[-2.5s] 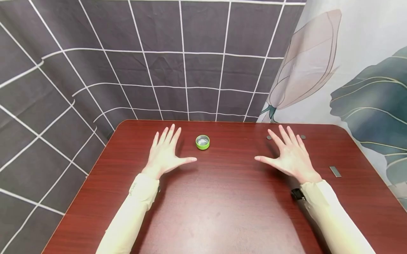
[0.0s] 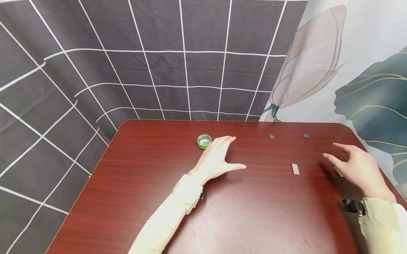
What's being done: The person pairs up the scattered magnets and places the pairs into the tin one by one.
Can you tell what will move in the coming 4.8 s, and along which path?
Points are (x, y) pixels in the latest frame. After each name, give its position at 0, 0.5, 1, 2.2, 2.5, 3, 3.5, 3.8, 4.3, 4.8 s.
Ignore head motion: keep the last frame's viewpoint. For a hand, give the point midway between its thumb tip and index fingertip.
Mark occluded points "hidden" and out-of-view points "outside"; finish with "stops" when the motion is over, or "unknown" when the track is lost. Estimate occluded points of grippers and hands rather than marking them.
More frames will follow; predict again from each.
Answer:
rectangular silver magnet: (295, 169) (295, 169) (295, 169) (296, 169) (297, 169) (286, 166) (270, 163) (264, 162) (259, 162) (259, 162)
rectangular silver magnet: (339, 171) (339, 171) (339, 171) (333, 169) (330, 169) (328, 172) (313, 168) (298, 163) (282, 163) (278, 162)
left hand: (243, 152) (264, 159) (284, 165) (303, 170) (302, 171) (291, 169) (276, 164) (269, 163) (264, 163) (263, 162)
right hand: (334, 150) (354, 163) (351, 168) (337, 170) (334, 171) (333, 174) (316, 170) (301, 165) (285, 164) (281, 162)

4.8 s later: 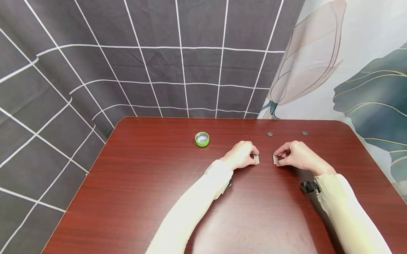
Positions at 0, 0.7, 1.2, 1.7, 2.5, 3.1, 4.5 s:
rectangular silver magnet: (256, 159) (258, 159) (261, 159) (265, 159) (258, 158) (253, 156) (258, 159)
left hand: (261, 160) (264, 159) (267, 159) (271, 160) (262, 157) (258, 158) (264, 162)

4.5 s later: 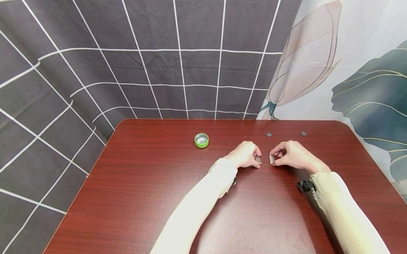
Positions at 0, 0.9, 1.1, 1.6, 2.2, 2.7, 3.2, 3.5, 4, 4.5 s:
rectangular silver magnet: (258, 159) (265, 160) (255, 163) (228, 174) (191, 188) (199, 181) (221, 168) (223, 168) (239, 160) (251, 157)
left hand: (263, 162) (265, 159) (263, 164) (253, 150) (200, 182) (202, 185) (226, 172) (225, 169) (242, 161) (255, 158)

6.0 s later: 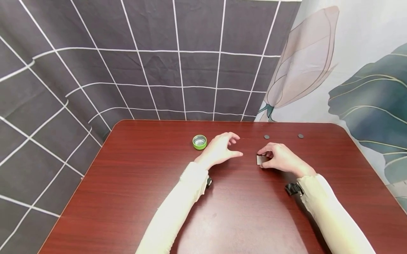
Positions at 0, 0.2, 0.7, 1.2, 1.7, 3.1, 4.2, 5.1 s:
small round green tin: (200, 142) (200, 142) (200, 142) (200, 142) (202, 144) (217, 159) stops
rectangular silver magnet: (259, 160) (258, 160) (258, 160) (258, 160) (259, 161) (260, 161) (247, 152) (231, 151)
rectangular silver magnet: (264, 159) (264, 159) (263, 160) (262, 160) (262, 161) (263, 161) (251, 154) (234, 152)
left hand: (243, 146) (233, 142) (206, 137) (202, 142) (205, 145) (220, 160) stops
right hand: (264, 160) (263, 160) (263, 162) (263, 163) (264, 164) (265, 163) (251, 154) (233, 153)

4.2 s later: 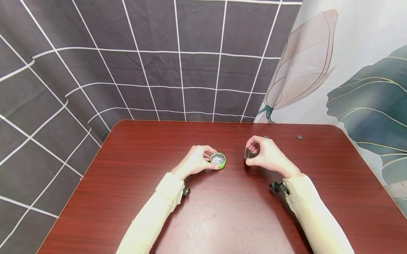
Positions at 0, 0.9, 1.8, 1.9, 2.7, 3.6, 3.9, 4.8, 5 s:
rectangular silver magnet: (247, 153) (230, 152) (219, 155) (218, 155) (217, 157) stops
rectangular silver magnet: (251, 155) (234, 153) (222, 156) stops
left hand: (221, 162) (220, 161) (220, 161) (220, 161) (220, 161) (221, 161) (221, 161) (227, 151) (232, 148)
right hand: (251, 155) (233, 154) (221, 157) (220, 158) (220, 160) (228, 154) (236, 149) (280, 142) (285, 143)

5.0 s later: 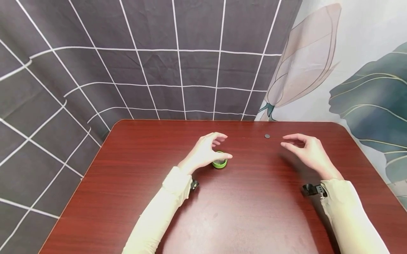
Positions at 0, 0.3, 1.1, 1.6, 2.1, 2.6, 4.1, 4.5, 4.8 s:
dark round magnet: (267, 136) (267, 136) (267, 136) (267, 136) (267, 136) (269, 139) (271, 157) stops
dark round magnet: (301, 135) (301, 135) (301, 135) (301, 135) (301, 135) (302, 134) (282, 156) (277, 157) (277, 157)
left hand: (232, 148) (241, 144) (259, 135) (269, 129) (276, 134) (276, 141) (275, 158) stops
right hand: (286, 141) (294, 140) (310, 133) (315, 128) (309, 131) (305, 134) (284, 159) (279, 160) (278, 159)

